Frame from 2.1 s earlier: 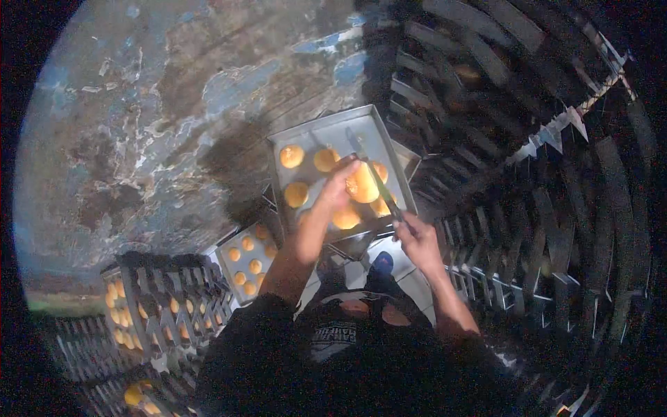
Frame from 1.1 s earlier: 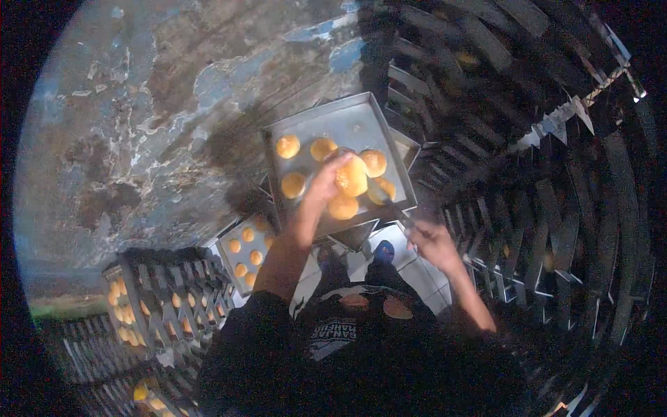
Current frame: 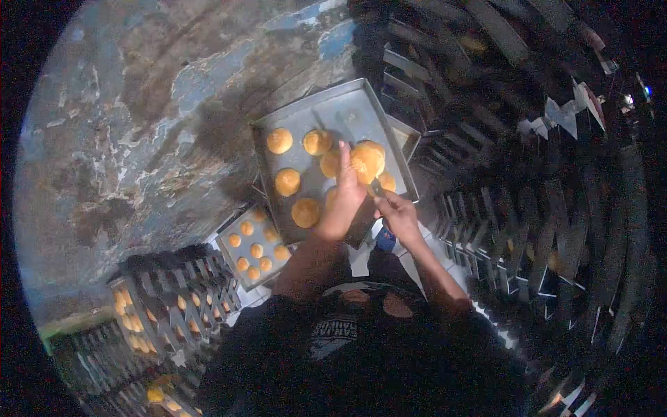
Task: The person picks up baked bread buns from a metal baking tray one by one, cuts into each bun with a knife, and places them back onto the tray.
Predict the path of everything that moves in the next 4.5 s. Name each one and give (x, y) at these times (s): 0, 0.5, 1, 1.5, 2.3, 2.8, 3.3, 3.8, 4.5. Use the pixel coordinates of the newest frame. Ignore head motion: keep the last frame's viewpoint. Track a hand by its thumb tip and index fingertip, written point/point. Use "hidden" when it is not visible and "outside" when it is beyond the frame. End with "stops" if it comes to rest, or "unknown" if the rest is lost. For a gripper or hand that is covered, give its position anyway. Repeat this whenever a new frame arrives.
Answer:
long knife with dark handle: (373, 182) (365, 173) (398, 211) (383, 198) (324, 196) (338, 195) (345, 201) stops
round golden bun: (366, 161) (358, 151) (339, 105) stops
round golden bun: (278, 141) (278, 141) (278, 141) (287, 140) (287, 165) (309, 171) (313, 174) (333, 187) (316, 173)
left hand: (340, 143)/(359, 144) (333, 137)/(354, 138) (301, 116)/(301, 116) (297, 140)/(281, 141) (259, 154)/(280, 149) (287, 156)/(302, 151) (292, 157)/(307, 152) (322, 163)/(326, 161) (300, 152)/(309, 148)
right hand: (378, 204)/(374, 203) (369, 186)/(366, 187) (413, 251)/(412, 256) (398, 240)/(396, 246) (353, 242)/(352, 223) (362, 239)/(361, 221) (370, 244)/(367, 226) (365, 228)/(363, 211) (376, 242)/(372, 228)

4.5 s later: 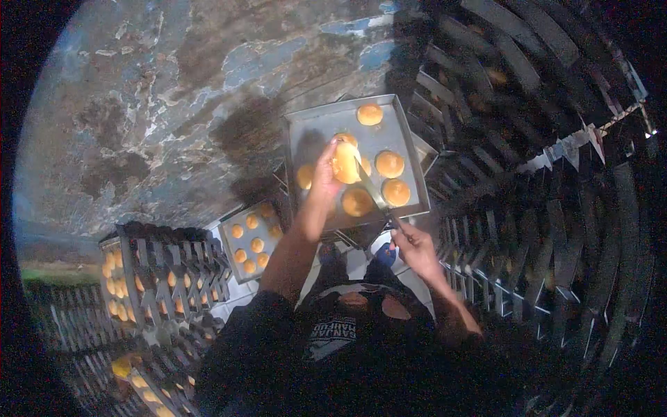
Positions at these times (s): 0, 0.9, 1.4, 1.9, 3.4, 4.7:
long knife with dark handle: (373, 191) (368, 183) (355, 174) (373, 203) (414, 220) (256, 239)
square metal baking tray: (353, 163) (353, 163) (353, 163) (353, 163) (353, 163) (245, 250)
round golden bun: (347, 163) (356, 158) (348, 151) (230, 247) stops
left hand: (337, 141)/(345, 140) (332, 142)/(354, 141) (324, 145)/(349, 142) (287, 129)/(293, 139) (330, 150)/(316, 137) (233, 290)/(237, 293)
right hand: (394, 231)/(391, 220) (375, 207)/(374, 197) (360, 190)/(355, 187) (394, 238)/(389, 241) (425, 259)/(424, 266) (270, 258)/(275, 260)

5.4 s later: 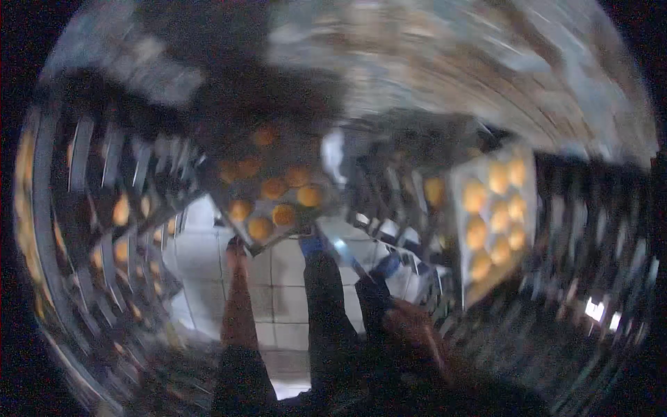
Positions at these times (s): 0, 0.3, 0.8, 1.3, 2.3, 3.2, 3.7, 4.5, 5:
long knife with dark handle: (352, 261) (452, 292) (517, 336) (533, 308) (552, 331) (564, 326) (562, 325) (550, 326) (542, 324)
square metal baking tray: (267, 182) (314, 211) stops
round golden bun: (479, 265) (479, 265) (480, 267) (519, 279) (563, 307) (558, 324) stops
left hand: (240, 236)/(243, 235) (367, 236)/(365, 225) (488, 274)/(493, 251) (534, 267)/(527, 266) (576, 289)/(569, 288) (566, 309)/(561, 303) (564, 305)/(562, 299) (561, 306)/(554, 303) (561, 297)/(554, 299)
right hand: (387, 314)/(386, 303) (459, 345)/(453, 333) (506, 363)/(500, 361) (513, 339)/(511, 330) (528, 364)/(529, 352) (541, 357)/(543, 345) (539, 355)/(544, 343) (532, 352)/(535, 340) (523, 350)/(527, 339)

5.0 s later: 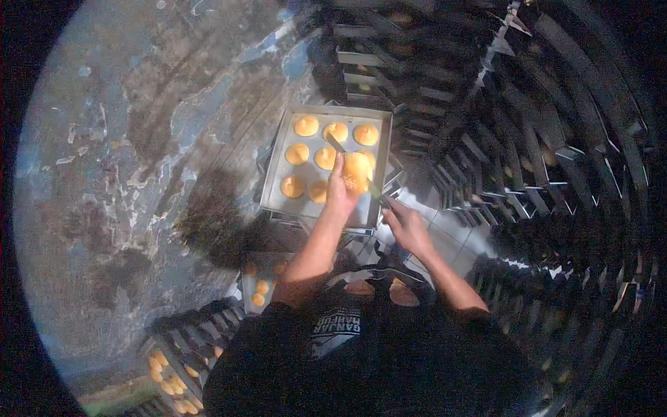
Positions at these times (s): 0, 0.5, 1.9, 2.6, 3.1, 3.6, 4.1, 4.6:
long knife with dark handle: (367, 180) (362, 186) (346, 174) (346, 183) (353, 173) (352, 181) (351, 186) (349, 193)
round golden bun: (356, 172) (356, 178) (354, 206) stops
round golden bun: (319, 192) (319, 192) (311, 171) (312, 171) (338, 178) (341, 187) (335, 182) (329, 180)
left hand: (337, 153)/(351, 154) (328, 167)/(348, 163) (294, 163)/(307, 156) (292, 162)/(305, 154) (324, 166)/(330, 157) (334, 169)/(337, 165) (324, 162)/(330, 159) (316, 160)/(323, 157)
right hand: (388, 212)/(388, 199) (378, 218)/(379, 207) (371, 215)/(372, 203) (375, 229)/(376, 214) (379, 218)/(381, 202) (374, 215)/(374, 199) (376, 220)/(377, 205) (377, 226)/(377, 210)

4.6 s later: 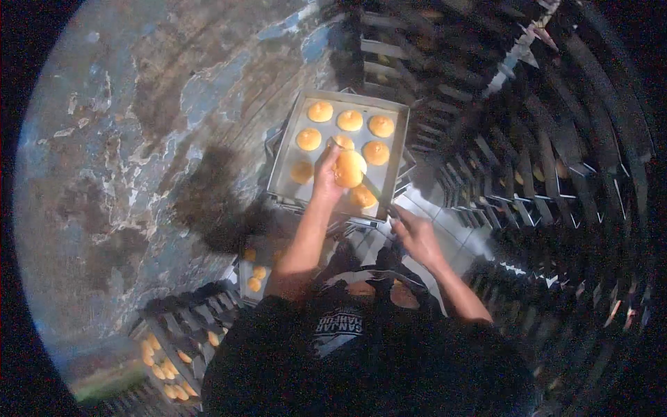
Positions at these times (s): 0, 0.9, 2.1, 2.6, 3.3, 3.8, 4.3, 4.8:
long knife with dark handle: (369, 185) (351, 206) (351, 164) (364, 154) (355, 164) (350, 180) (343, 192) (329, 200)
round golden bun: (349, 169) (335, 181) (338, 186) stops
round golden bun: (302, 171) (302, 171) (319, 153) (343, 155) (350, 176) (337, 180) (322, 179) (311, 180)
left hand: (336, 147)/(343, 145) (314, 166)/(327, 166) (297, 145)/(312, 139) (325, 142)/(338, 139) (345, 159)/(349, 154) (331, 160)/(334, 155) (315, 163)/(317, 156) (301, 166)/(304, 165)
right hand: (396, 221)/(396, 205) (368, 229)/(367, 221) (375, 206)/(374, 193) (390, 200)/(391, 186) (380, 200)/(382, 187) (370, 208)/(368, 195) (363, 213)/(362, 200) (341, 215)/(342, 207)

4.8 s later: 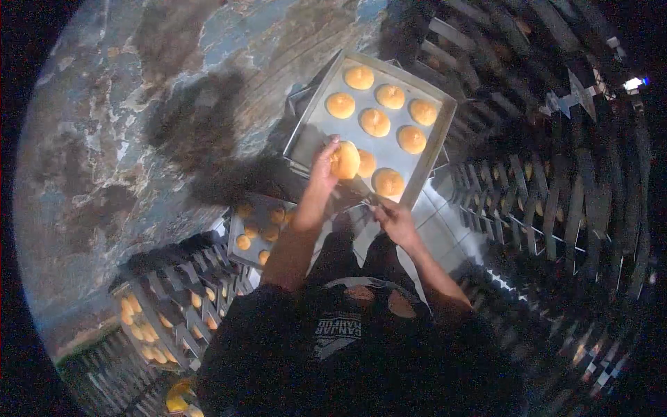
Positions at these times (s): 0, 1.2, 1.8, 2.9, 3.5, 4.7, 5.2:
long knife with dark handle: (363, 189) (429, 162) (436, 168) (438, 186) (426, 190) (372, 176) (417, 218)
round golden bun: (345, 160) (322, 142) stops
round golden bun: (340, 105) (372, 113) (398, 132) (401, 155) (402, 173) (350, 143) (332, 115)
left hand: (337, 141)/(339, 140) (360, 102)/(367, 100) (378, 112)/(393, 110) (394, 135)/(402, 129) (405, 158)/(409, 148) (340, 123)/(345, 124) (368, 104)/(361, 103)
right hand: (373, 210)/(374, 199) (439, 217)/(439, 204) (447, 230)/(452, 207) (450, 248)/(453, 224) (439, 245)/(441, 224) (384, 200)/(384, 188) (425, 260)/(426, 253)

